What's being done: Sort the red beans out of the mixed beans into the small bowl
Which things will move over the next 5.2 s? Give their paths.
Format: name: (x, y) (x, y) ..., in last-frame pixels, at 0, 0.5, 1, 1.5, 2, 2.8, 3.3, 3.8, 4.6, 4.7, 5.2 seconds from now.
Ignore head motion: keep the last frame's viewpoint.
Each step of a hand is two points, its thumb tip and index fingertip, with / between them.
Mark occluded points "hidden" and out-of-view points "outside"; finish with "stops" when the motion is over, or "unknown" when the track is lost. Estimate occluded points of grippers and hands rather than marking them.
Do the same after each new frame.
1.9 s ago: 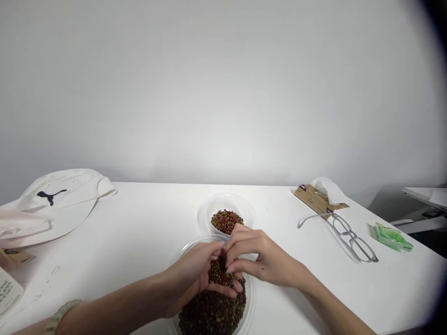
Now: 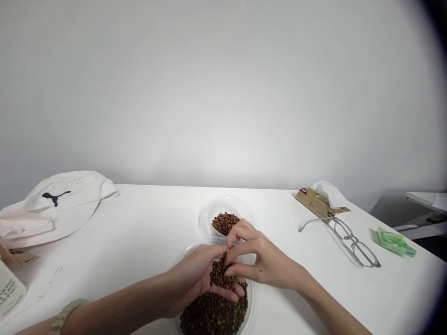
right hand: (228, 276)/(226, 270) (231, 274)/(231, 274) (245, 214)/(244, 218) (232, 282)/(228, 272) (234, 258)/(234, 258) (232, 274)/(228, 262) (233, 281)/(230, 273) (231, 272)/(231, 272) (246, 212)/(244, 214) (238, 228)/(236, 228) (232, 277)/(228, 271)

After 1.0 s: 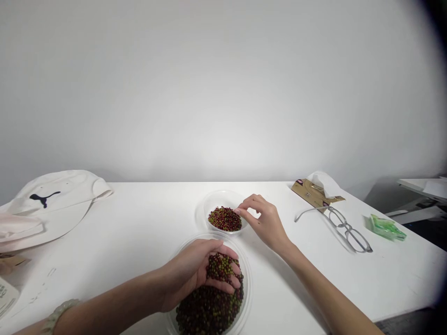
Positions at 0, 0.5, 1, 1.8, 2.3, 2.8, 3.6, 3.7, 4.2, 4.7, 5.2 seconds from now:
left hand: (223, 244)/(236, 259) (226, 242)/(240, 264) (225, 242)/(239, 263) (226, 241)/(239, 262) (226, 242)/(241, 263) (228, 244)/(240, 266) (224, 245)/(237, 259) (223, 245)/(237, 260) (226, 248)/(239, 269) stops
right hand: (239, 208)/(239, 212) (226, 276)/(222, 266) (228, 252)/(228, 253) (227, 268)/(223, 257) (227, 275)/(225, 268) (225, 266)/(226, 266) (240, 206)/(238, 208) (232, 222)/(230, 222) (227, 271)/(222, 265) (229, 270)/(228, 269) (228, 270)/(224, 265)

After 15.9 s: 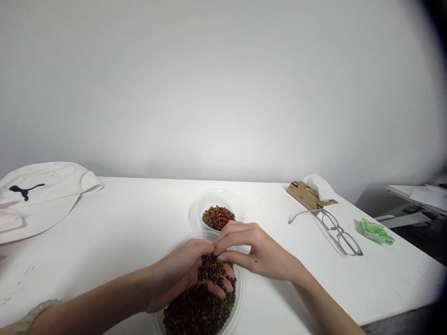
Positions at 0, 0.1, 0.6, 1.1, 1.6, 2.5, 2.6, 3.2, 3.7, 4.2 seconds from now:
right hand: (222, 259)/(216, 262) (222, 259)/(216, 262) (223, 257)/(216, 258) (223, 253)/(219, 254) (234, 238)/(229, 238) (225, 239)/(218, 241) (226, 238)/(219, 241) (224, 240)/(215, 244) stops

